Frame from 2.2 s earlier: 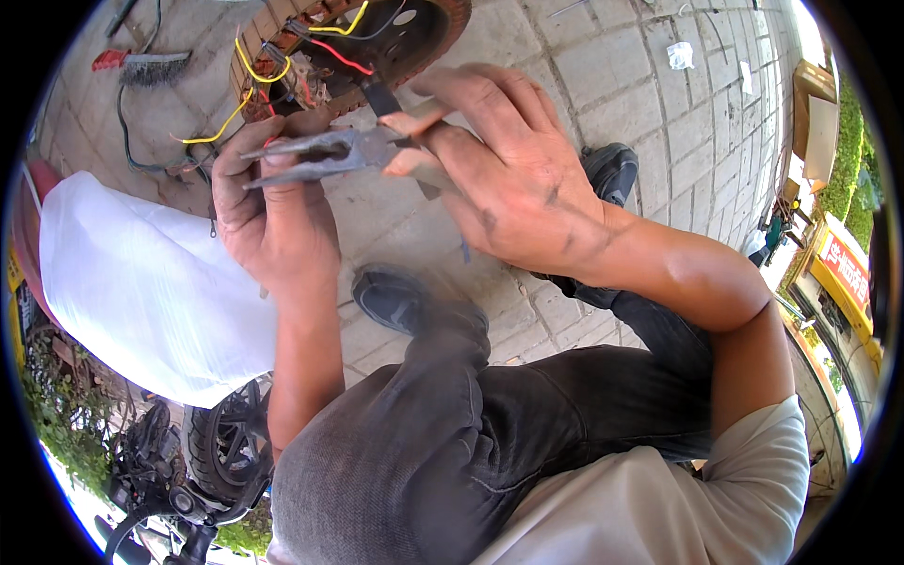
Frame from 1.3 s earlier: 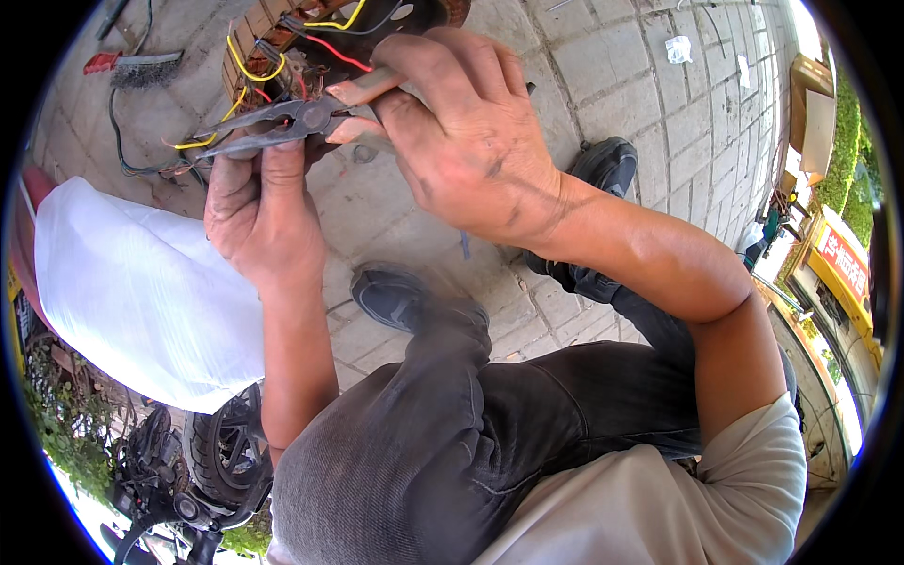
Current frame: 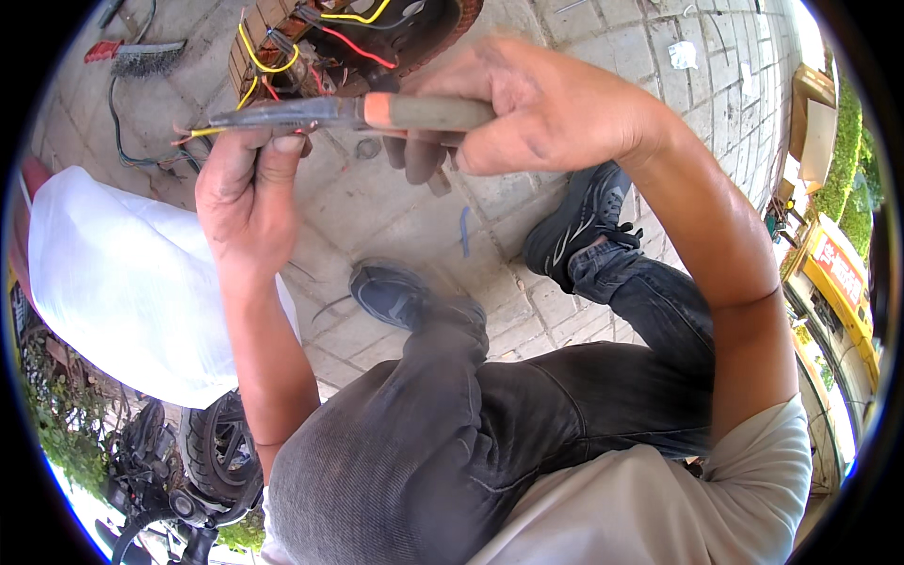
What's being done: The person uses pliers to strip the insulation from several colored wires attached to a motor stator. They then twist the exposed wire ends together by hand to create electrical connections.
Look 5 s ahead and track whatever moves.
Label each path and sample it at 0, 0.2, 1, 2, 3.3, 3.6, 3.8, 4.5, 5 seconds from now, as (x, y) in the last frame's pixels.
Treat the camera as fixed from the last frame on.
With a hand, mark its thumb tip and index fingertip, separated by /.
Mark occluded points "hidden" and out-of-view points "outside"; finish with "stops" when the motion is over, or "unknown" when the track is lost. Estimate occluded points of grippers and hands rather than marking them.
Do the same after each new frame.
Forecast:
needle-nose pliers with orange handles: (353, 112) (406, 156) (430, 60) (386, 59) (624, 118) (614, 112) stops
rusty round motor stator: (353, 31) (353, 31) (353, 31) (353, 31) (353, 31) (353, 31) (368, 20) (338, 11) (339, 13)
red stator wires: (353, 47) (351, 48) (329, 34) (357, 43) (389, 99) (394, 104) (378, 107) (342, 88) (319, 77)
left hand: (290, 136)/(294, 120) (292, 137)/(292, 113) (365, 75)/(360, 45) (358, 68)/(367, 63) (410, 155)/(415, 140) (423, 163)/(425, 146) (427, 158)/(435, 143) (107, 164)/(113, 126) (204, 74)/(218, 41)
right hand: (465, 160)/(426, 159) (512, 191)/(458, 181) (500, 85)/(481, 53) (449, 89)/(439, 53) (657, 128)/(654, 109) (434, 67)/(426, 83) (397, 101)/(391, 108) (345, 36)/(364, 42) (334, 40)/(350, 53)

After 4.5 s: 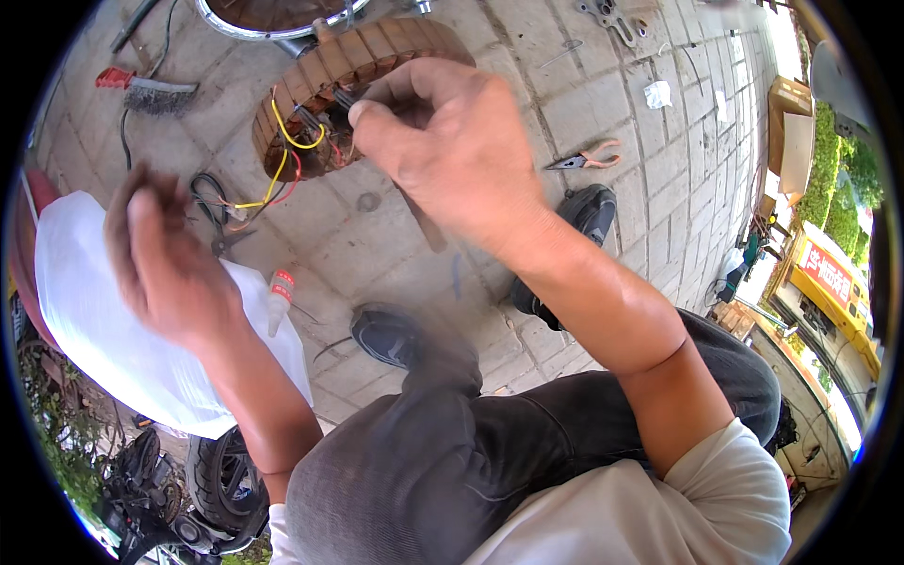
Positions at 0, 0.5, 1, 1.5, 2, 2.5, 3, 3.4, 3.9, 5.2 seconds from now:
red stator wires: (361, 163) (340, 151) (341, 157) (343, 158) (342, 157) (345, 168) (354, 173) (366, 164) (357, 139) (342, 128)
left hand: (138, 205)/(142, 168) (230, 130)/(238, 97) (237, 137)/(241, 101) (241, 139)/(242, 101) (246, 140)/(247, 102) (286, 160)/(265, 93) (289, 162)/(268, 94) (289, 159)/(268, 94) (296, 236)/(295, 199) (265, 192)/(297, 162)
right hand: (364, 118)/(377, 119) (354, 121)/(365, 128) (354, 118)/(368, 123) (360, 118)/(376, 119) (354, 113)/(379, 121) (352, 111)/(367, 126) (348, 103)/(346, 127) (346, 101)/(362, 136) (404, 154)/(390, 200) (342, 139)/(330, 175)

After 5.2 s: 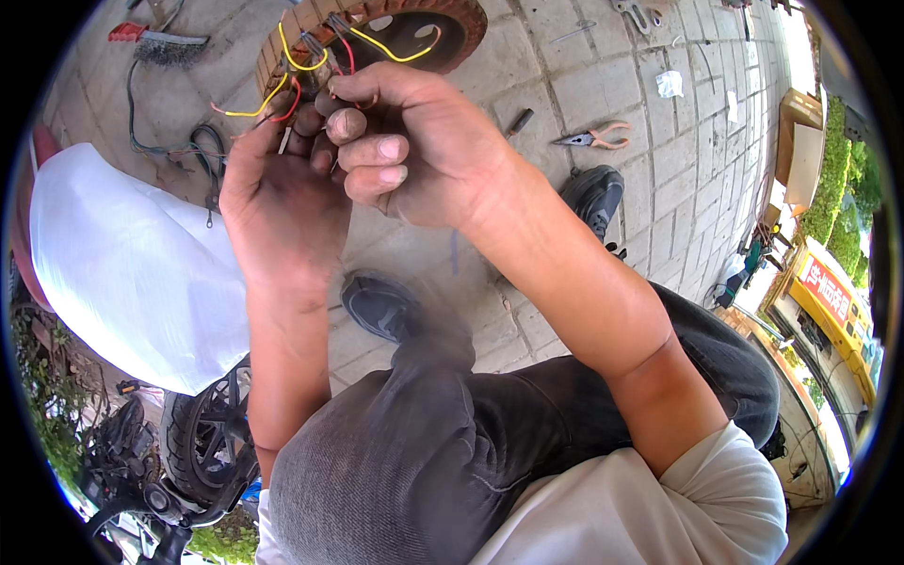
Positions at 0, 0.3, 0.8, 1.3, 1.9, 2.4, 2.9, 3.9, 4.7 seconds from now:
red stator wires: (347, 64) (358, 65) (344, 85) stops
left hand: (261, 124)/(298, 98) (277, 115)/(305, 101) (310, 110)/(326, 93) (335, 106)/(353, 98) (321, 109)/(359, 102) (321, 107)/(348, 95) (320, 101)/(348, 93) (322, 101)/(350, 92) (323, 108)/(349, 95)
right hand: (346, 71)/(329, 105) (362, 95)/(354, 115) (349, 116)/(332, 113) (355, 117)/(349, 116) (354, 119)/(338, 137) (356, 124)/(346, 132) (365, 117)/(345, 129) (368, 114)/(351, 120) (370, 115)/(359, 124)

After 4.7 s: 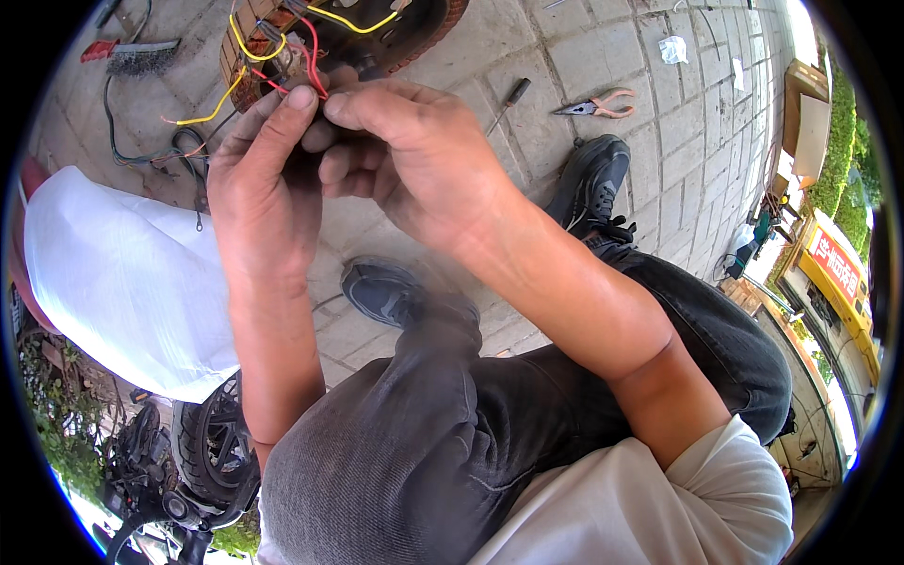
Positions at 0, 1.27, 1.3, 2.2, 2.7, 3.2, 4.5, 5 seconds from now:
right hand: (342, 98)/(333, 109) (342, 94)/(327, 113) (339, 94)/(324, 116) (331, 123)/(343, 89) (346, 88)/(341, 117) (331, 106)/(344, 102) (326, 101)/(333, 120) (329, 110)/(338, 102)

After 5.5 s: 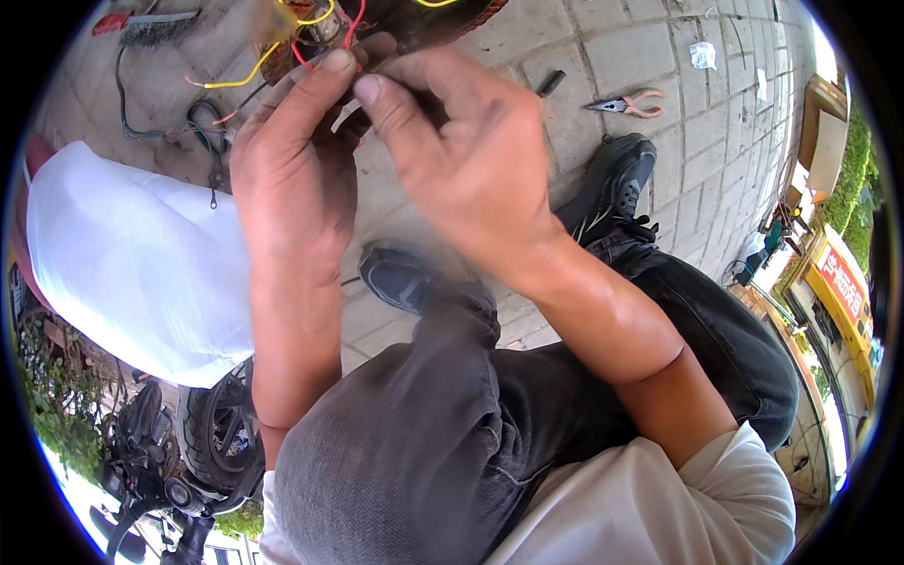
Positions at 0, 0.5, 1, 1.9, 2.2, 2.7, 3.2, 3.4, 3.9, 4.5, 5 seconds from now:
red stator wires: (347, 38) (345, 39) (348, 48) (341, 45) (343, 46) (341, 48) (338, 48) (335, 50) (336, 41) (324, 47) (328, 48)
left hand: (324, 65)/(354, 50) (313, 66)/(343, 52) (361, 73)/(351, 45) (347, 73)/(341, 50) (357, 63)/(347, 43) (357, 62)/(345, 44) (350, 59)/(338, 37) (349, 60)/(336, 39) (346, 55)/(340, 38) (338, 57)/(330, 44) (339, 63)/(328, 45)
right hand: (377, 85)/(393, 74) (372, 89)/(381, 96) (407, 47)/(410, 37) (390, 46)/(387, 23) (385, 52)/(382, 26) (383, 59)/(380, 33) (384, 59)/(383, 39) (380, 56)/(383, 46) (372, 50)/(389, 55) (385, 61)/(387, 54) (378, 61)/(382, 36)

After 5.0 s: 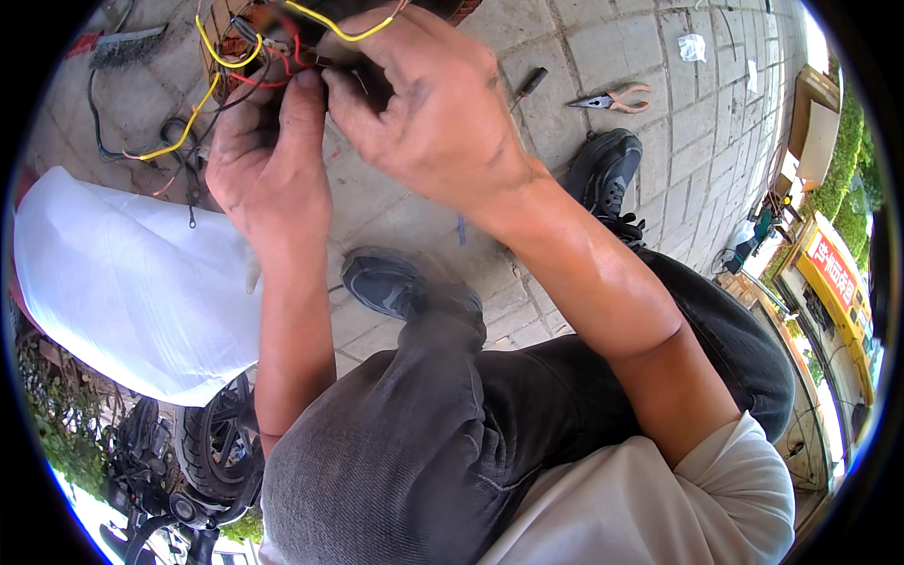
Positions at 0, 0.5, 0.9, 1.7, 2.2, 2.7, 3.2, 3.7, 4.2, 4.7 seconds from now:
red stator wires: (290, 66) (288, 65) (287, 64) (306, 57) (309, 51) (310, 53) (311, 48) stops
right hand: (340, 79)/(343, 52) (351, 70)/(329, 55) (336, 77)/(346, 58) (383, 60)/(377, 60) (351, 75)/(358, 59) (345, 29)/(358, 42) (363, 75)/(374, 60) (355, 77)/(362, 65) (353, 57)/(357, 66) (350, 64)/(362, 51)

